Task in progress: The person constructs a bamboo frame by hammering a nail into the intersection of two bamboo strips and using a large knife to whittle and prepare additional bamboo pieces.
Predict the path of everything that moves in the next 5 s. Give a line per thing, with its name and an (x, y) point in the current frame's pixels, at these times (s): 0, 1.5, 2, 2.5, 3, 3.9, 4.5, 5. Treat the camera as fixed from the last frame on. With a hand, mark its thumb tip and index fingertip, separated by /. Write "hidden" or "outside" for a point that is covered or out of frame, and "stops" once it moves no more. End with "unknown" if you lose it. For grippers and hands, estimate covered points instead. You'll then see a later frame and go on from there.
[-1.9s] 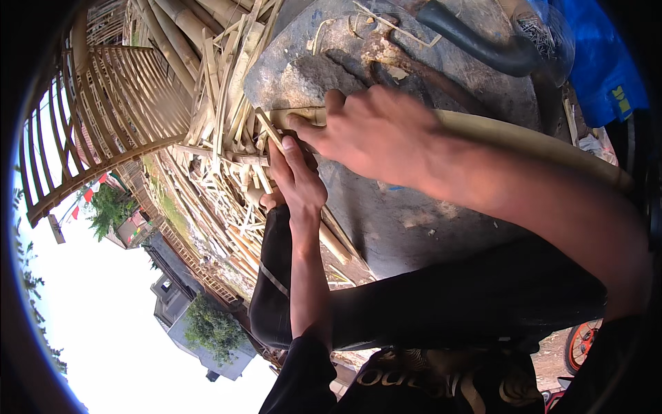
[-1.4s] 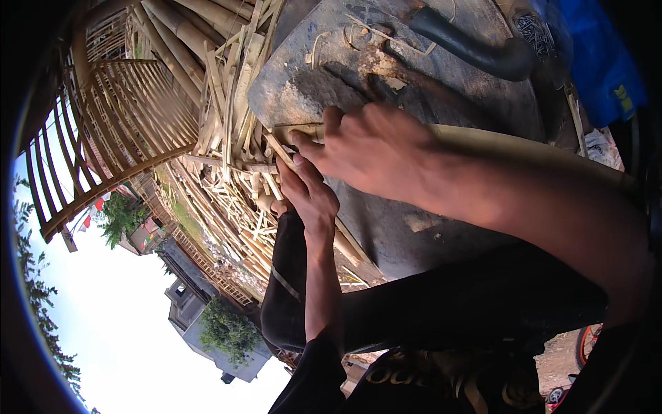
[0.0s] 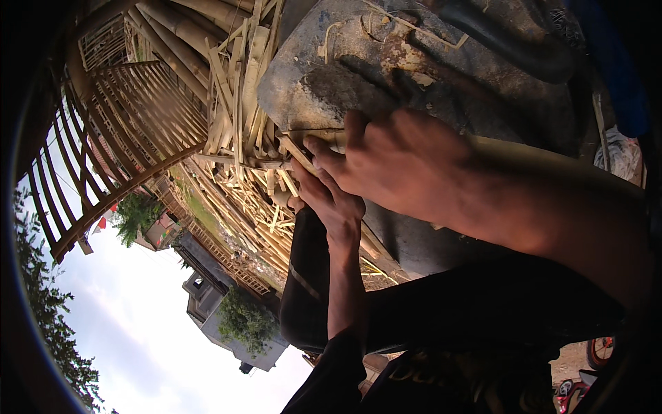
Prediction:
wide bamboo strip with a rough end: (300, 157) (267, 135) (289, 129) (263, 132) (298, 125) (326, 207) (332, 193) (335, 186)
narrow pale bamboo strip: (512, 155) (296, 128) (398, 123) (362, 80) (504, 178) (468, 175) (482, 188) (496, 198)
large knife with a dark handle: (455, 12) (455, 12) (455, 12) (455, 12) (455, 12) (455, 12) (455, 12) outside
left hand: (319, 163)/(305, 146) (279, 142)/(273, 144) (304, 136)/(297, 145) (284, 138)/(284, 152) (309, 134)/(297, 133) (339, 131)/(313, 134) (346, 126)/(318, 121) (347, 122)/(316, 108)
right hand: (369, 159)/(328, 140) (288, 112)/(232, 105) (377, 122)/(330, 105) (357, 87)/(313, 74) (428, 155)/(395, 114) (401, 142)/(354, 106) (400, 138)/(357, 107) outside

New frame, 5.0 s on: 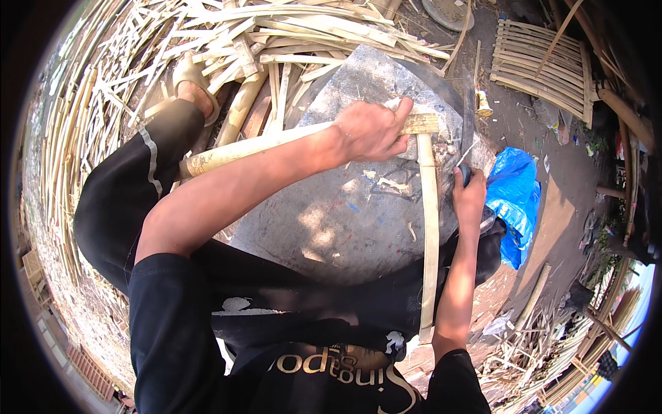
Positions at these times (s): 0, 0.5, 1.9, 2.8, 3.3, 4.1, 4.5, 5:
wide bamboo strip with a rough end: (305, 134) (305, 132) (308, 137) (304, 142) (302, 142) (281, 152) (325, 140) (302, 120)
rusty claw hammer: hidden hidden (436, 189) (466, 174) (457, 178) (443, 185) (435, 184) (462, 180)
large knife with a dark handle: (468, 135) (475, 146) (445, 95) stops
left hand: (404, 136)/(394, 109) (400, 136)/(388, 109) (399, 135)/(381, 113) (402, 144)/(386, 123) (407, 150)/(385, 119) (407, 139)/(376, 93) (361, 142)/(321, 150) (381, 117)/(327, 119)
right hand: (458, 169)/(471, 170) (478, 168)/(468, 186) (435, 191)/(443, 193) (469, 176)/(454, 195) (462, 181)/(449, 196) (448, 172)/(437, 194) (438, 175)/(427, 191) (459, 176)/(453, 175)

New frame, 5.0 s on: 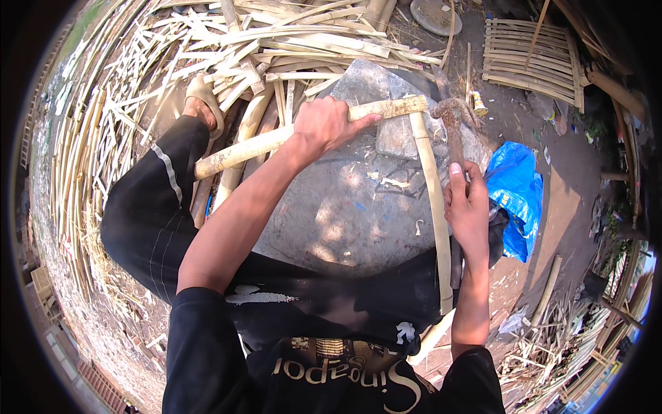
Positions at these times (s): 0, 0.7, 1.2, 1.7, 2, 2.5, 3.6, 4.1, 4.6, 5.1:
wide bamboo strip with a rough end: (310, 128) (307, 93) (287, 132) stops
rusty claw hammer: (457, 171) (449, 192) (439, 194) (457, 171) (501, 154) (442, 174) (496, 165) (441, 175) (472, 175) (452, 182)
left hand: (380, 122)/(333, 127) (385, 104)/(332, 100) (363, 129)/(312, 131) (372, 137)/(325, 134) (374, 136)/(326, 134) (377, 133)/(331, 129) (378, 134)/(330, 132) (376, 135)/(327, 132) (374, 132)/(328, 130) (381, 131)/(329, 126)
right hand: (454, 167)/(450, 168) (447, 184)/(439, 193) (437, 191)/(429, 199) (456, 170)/(442, 181) (487, 162)/(468, 175) (460, 159)/(453, 181) (472, 163)/(450, 176) (447, 162)/(441, 183) (450, 165)/(441, 183) (464, 167)/(448, 193)

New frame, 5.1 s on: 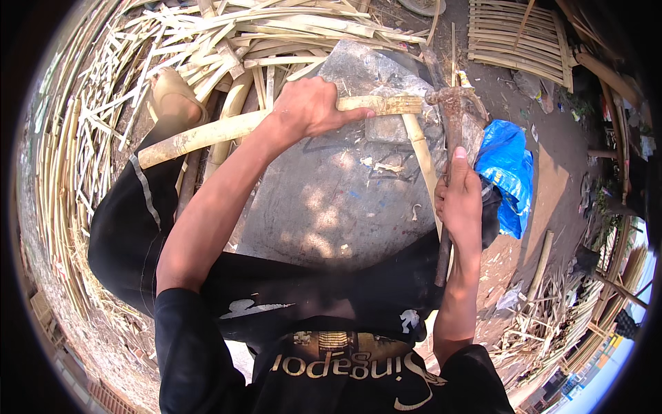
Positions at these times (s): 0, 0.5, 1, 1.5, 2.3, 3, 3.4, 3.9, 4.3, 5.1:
wide bamboo strip with a rough end: (277, 118) (251, 93) (250, 89) (278, 81) outside (294, 137) (282, 152) (283, 156) (283, 149) (184, 5)
narrow pale bamboo strip: (433, 191) (482, 205) (567, 137) (534, 169) (611, 158) (489, 209) (458, 215) (437, 171) (455, 195) hidden
rusty claw hammer: (454, 166) (515, 200) (506, 192) (489, 179) (559, 169) (533, 213) (439, 166) (468, 158) (489, 197) (401, 190)
left hand: (376, 114)/(318, 111) (379, 108)/(314, 101) (388, 105)/(336, 92) (382, 74)/(310, 85) (432, 2)/outside (393, 125)/(335, 117) (372, 139)/(331, 131) (374, 139)/(334, 136) (374, 135)/(335, 124) unknown
right hand: (466, 150)/(449, 177) (500, 192)/(494, 208) (489, 190)/(484, 200) (471, 175)/(466, 184) (545, 154)/(536, 149) (529, 203)/(519, 203) (435, 147)/(423, 167) (473, 154)/(451, 176) (495, 194)/(467, 209) (374, 181)/(387, 163)

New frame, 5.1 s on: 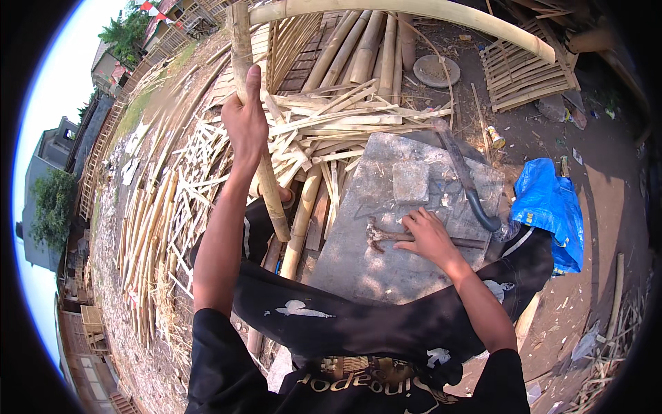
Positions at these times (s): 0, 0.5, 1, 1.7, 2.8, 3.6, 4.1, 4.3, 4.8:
wide bamboo strip with a rough end: (257, 140) (270, 201) (246, 194) (243, 190) (269, 198) (371, 258) (384, 249) (374, 242) (362, 226)
narrow pale bamboo strip: (414, 6) (253, 87) (196, 119) (195, 101) (203, 94) (312, 135) (348, 150) (343, 147) (324, 126)
rusty claw hammer: (419, 239) (404, 235) stops
long bamboo slat with a node: hidden hidden hidden (354, 156) (392, 145) (461, 99) (468, 86) (450, 80) (495, 118)
left hand: (254, 73)/(258, 114) (236, 152)/(253, 177) (221, 150)/(235, 167) (215, 143)/(221, 164) (228, 152)/(236, 170) (325, 219)/(335, 225) (366, 232)/(361, 239) (367, 229)/(363, 237) (343, 214)/(341, 215)
right hand: (400, 237)/(408, 222) (395, 217)/(405, 213) (322, 193)/(328, 193) (350, 159)/(342, 158) (418, 163)/(425, 173) (549, 78)/(543, 90) (517, 26)/(510, 37) (491, 12)/(485, 19) (581, 50)/(575, 53)

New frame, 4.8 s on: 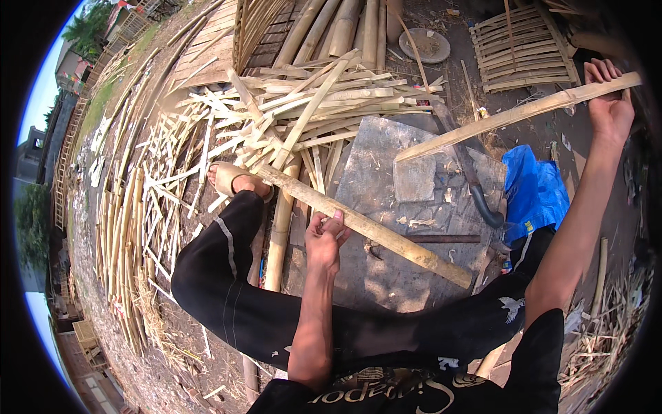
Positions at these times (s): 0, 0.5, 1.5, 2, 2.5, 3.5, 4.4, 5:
wide bamboo strip with a rough end: (362, 225) (351, 200) (356, 185) (362, 184) (354, 184) (344, 210) (414, 239) (414, 239)
narrow pale bamboo strip: (312, 107) (379, 25) (267, 73) (255, 66) (246, 67) (260, 88) (295, 105) (345, 132)
long bamboo slat with a node: (517, 114) (446, 108) (396, 160) (378, 164) (362, 166) (481, 142) (500, 55) (332, 56)
left hand: (339, 212)/(336, 212) (346, 201)/(346, 191) (347, 181)/(344, 179) (338, 182)/(335, 179) (336, 182)/(336, 176) (320, 206)/(316, 206) (467, 101)/(432, 38) outside
right hand: (618, 73)/(614, 75) (588, 83)/(557, 72) (533, 189)/(518, 168) (498, 190)/(482, 174) (479, 185)/(466, 170) (593, 139)/(581, 124) outside (458, 193)/(483, 193)

